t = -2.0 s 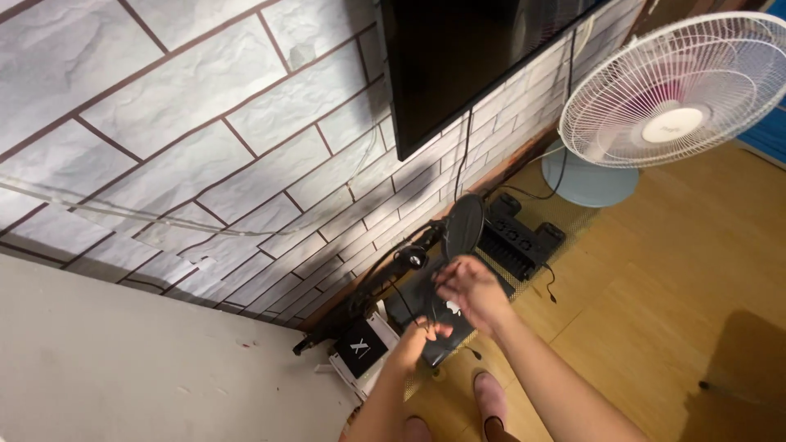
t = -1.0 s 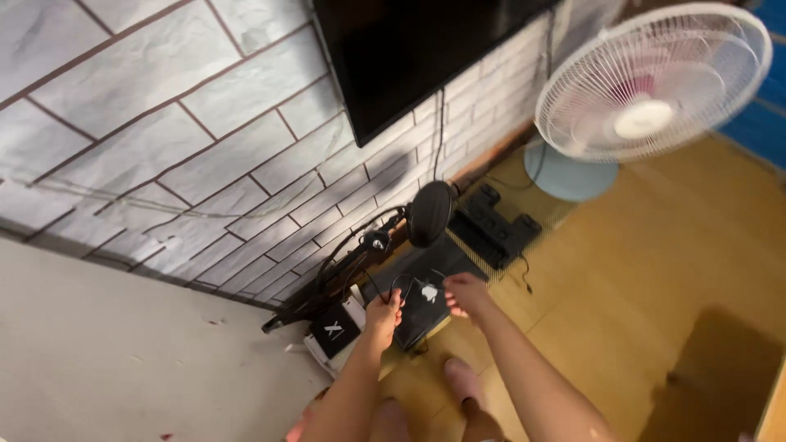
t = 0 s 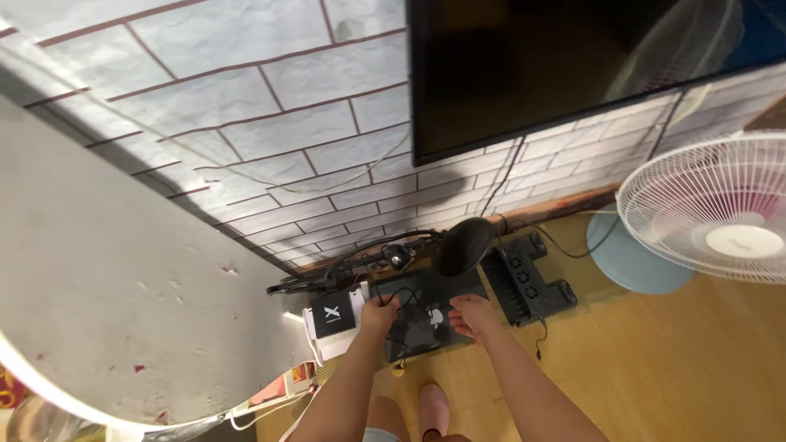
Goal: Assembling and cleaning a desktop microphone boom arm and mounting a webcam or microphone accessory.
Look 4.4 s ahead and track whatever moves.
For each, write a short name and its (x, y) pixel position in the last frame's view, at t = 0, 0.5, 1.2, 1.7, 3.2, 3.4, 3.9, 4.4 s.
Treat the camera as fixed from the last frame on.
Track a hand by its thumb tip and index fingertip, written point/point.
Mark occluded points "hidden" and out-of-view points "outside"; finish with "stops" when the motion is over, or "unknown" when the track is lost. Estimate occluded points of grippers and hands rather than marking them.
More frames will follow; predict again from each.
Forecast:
black microphone boom arm with pop filter: (356, 266) (356, 266) (356, 266) (356, 266) (356, 266) (356, 266) (370, 239) (367, 243)
round black webcam with clear clip: (397, 255) (397, 255) (397, 255) (397, 255) (388, 235) (385, 231) (383, 236) (388, 231)
thin black webcam USB cable: (403, 295) (390, 297) (371, 269) (364, 299) stops
left hand: (397, 297)/(397, 300) (384, 296)/(392, 301) (381, 277)/(382, 272) (386, 269)/(376, 250) (406, 206)/(402, 221) (384, 214)/(397, 204) (368, 242)/(367, 240) (362, 251)/(366, 244)
right hand: (455, 302)/(451, 302) (411, 320)/(408, 280) (396, 331)/(397, 326) (407, 285)/(406, 279) (404, 232)/(399, 230) (403, 232)/(399, 229) (405, 234)/(402, 232) (398, 243)/(398, 227)

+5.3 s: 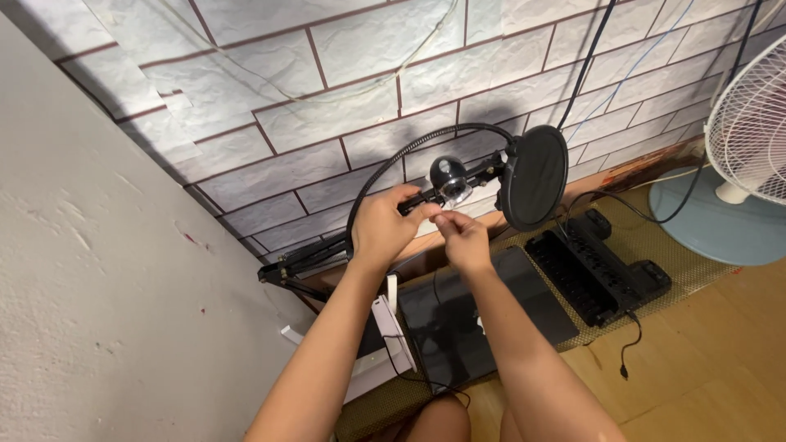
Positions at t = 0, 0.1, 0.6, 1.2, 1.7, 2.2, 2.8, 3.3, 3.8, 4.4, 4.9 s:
black microphone boom arm with pop filter: (408, 205) (405, 204) (398, 212) (376, 232) (376, 232) (376, 232) (376, 232) (376, 232) (376, 232) (377, 233) (367, 200)
thin black webcam USB cable: (435, 273) (436, 268) (462, 294) (423, 319) (420, 317) (407, 286) (411, 263) (413, 263) (413, 263) (421, 271) (412, 268)
black box with white X logo: (371, 334) (371, 334) (371, 334) (371, 334) (371, 334) (371, 334) (371, 334) (309, 343) (319, 343) (335, 337) (335, 337)
left hand: (437, 206)/(415, 190) (436, 206)/(415, 196) (427, 213)/(412, 191) (361, 376)/(366, 378) (374, 382)/(372, 381) (352, 389)/(342, 379) (352, 381)/(311, 364) (363, 349)/(349, 302) (368, 359)/(355, 311) (305, 288)/(278, 286) (296, 271)/(276, 264)
right hand: (436, 217)/(431, 216) (438, 219)/(433, 219) (466, 300)/(456, 301) (424, 366)/(412, 347) (416, 373)/(405, 354) (401, 331)/(399, 297) (394, 310)/(395, 290) (393, 318)/(399, 290) (394, 319)/(397, 291) (397, 287)/(403, 266) (402, 289)/(389, 280)

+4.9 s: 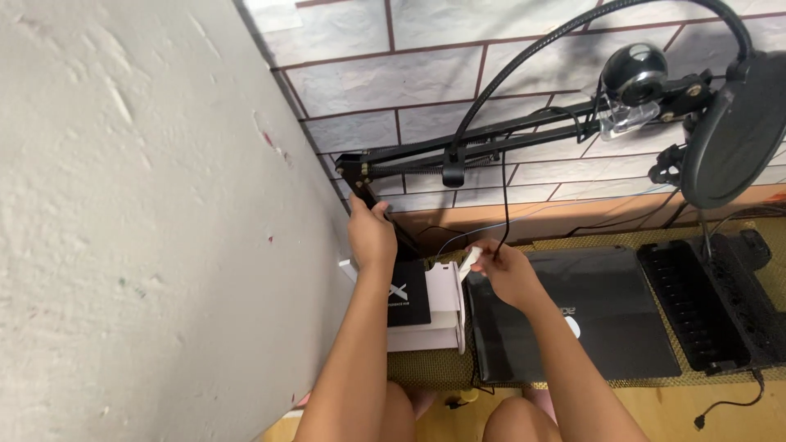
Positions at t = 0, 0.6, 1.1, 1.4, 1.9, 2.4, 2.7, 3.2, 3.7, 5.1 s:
black microphone boom arm with pop filter: (497, 139) (502, 148) (494, 150) (490, 154) (493, 153) (492, 153) (496, 151) (494, 148) (491, 143) (489, 137)
left hand: (374, 206)/(352, 191) (374, 215)/(349, 197) (375, 215)/(348, 198) (373, 221)/(348, 202) (369, 222)/(344, 201) (372, 219)/(345, 200) (371, 219)/(343, 199) (370, 219)/(346, 202) (379, 203)/(349, 199) (390, 222)/(347, 208)
right hand: (486, 261)/(473, 246) (449, 229)/(428, 251) (427, 257)/(426, 257) (424, 261)/(420, 250) (482, 218)/(481, 220) (513, 232)/(508, 231) (513, 218)/(504, 213) (523, 224)/(516, 223) (538, 281)/(528, 276) (514, 356)/(505, 349)

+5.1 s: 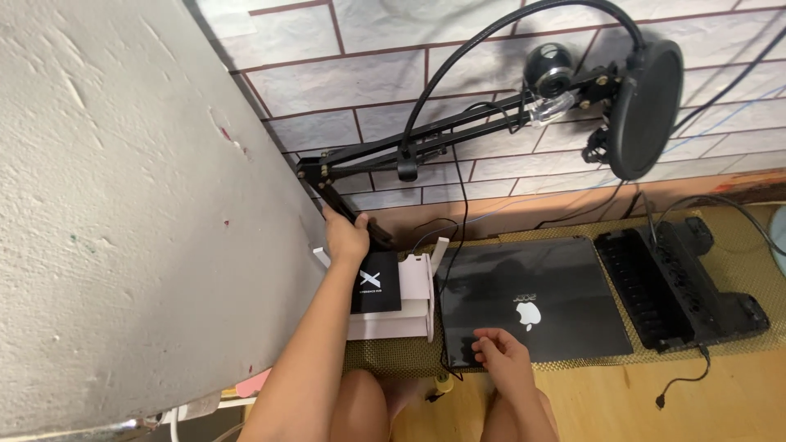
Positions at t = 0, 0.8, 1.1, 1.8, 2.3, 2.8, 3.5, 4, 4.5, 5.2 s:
black microphone boom arm with pop filter: (448, 131) (446, 136) (441, 146) (444, 164) (461, 181) (459, 185) (449, 157) (447, 147) (451, 148) (453, 143)
round black webcam with clear clip: (549, 76) (549, 79) (543, 96) (544, 133) (578, 167) (578, 167) (578, 167) (548, 104) (546, 119) (546, 119)
left hand: (364, 216)/(324, 204) (355, 211)/(320, 207) (354, 209)/(313, 206) (357, 211)/(322, 204) (366, 224)/(327, 212) (380, 168)/(376, 149) (379, 159)/(382, 157) (384, 157)/(382, 155) (387, 155)/(384, 153) (383, 148)/(385, 145)
right hand: (484, 340)/(476, 334) (580, 131)/(576, 122) (560, 140)/(575, 118) (556, 171)/(575, 151) (537, 240)/(540, 216) (594, 334)/(593, 315) (568, 175)/(563, 152) (563, 135)/(555, 129) (552, 190)/(542, 183) (609, 200)/(663, 163)

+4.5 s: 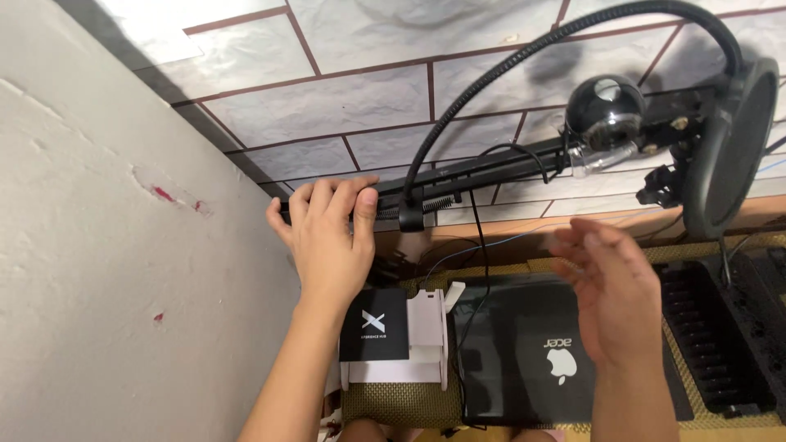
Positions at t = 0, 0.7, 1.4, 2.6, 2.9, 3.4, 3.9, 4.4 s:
thin black webcam USB cable: (486, 282) (486, 282) (486, 282) (486, 282) (486, 282) (487, 324) (497, 317) (485, 338)
left hand: (373, 192)/(373, 185) (369, 183)/(376, 174) (372, 185)/(375, 176) (357, 386)/(366, 374) (419, 413)/(437, 410) (477, 386)/(486, 382) outside (430, 362)/(440, 353)
right hand: (595, 239)/(580, 225) (684, 271)/(780, 228) (634, 212)/(646, 126) (542, 441)/(543, 412) (485, 317)/(498, 280) (487, 307)/(486, 317) (494, 295)/(490, 310) (484, 322)/(500, 325)

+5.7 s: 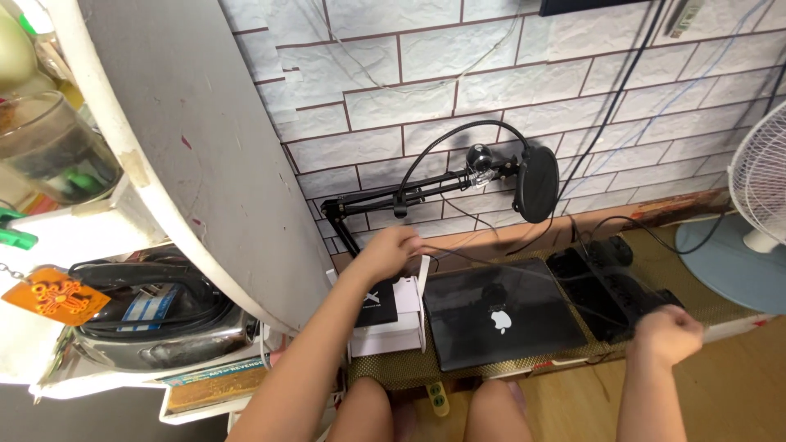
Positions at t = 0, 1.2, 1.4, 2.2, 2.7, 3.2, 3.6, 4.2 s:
thin black webcam USB cable: (497, 262) (457, 160) (438, 177) (470, 203) (457, 196) (467, 196) (433, 226) (456, 230)
left hand: (421, 242)/(418, 248) (437, 217)/(419, 201) (437, 200)/(422, 197) (443, 220)/(440, 220) (432, 203)/(433, 200) (430, 207)/(426, 216) (463, 356)/(468, 362) (426, 232)/(422, 225)
right hand: (684, 311)/(669, 311) (464, 167)/(463, 166) (440, 172)/(445, 168) (479, 222)/(485, 216) (453, 188)/(450, 187) (453, 204)/(459, 200) (476, 241)/(469, 217) (541, 284)/(533, 294)

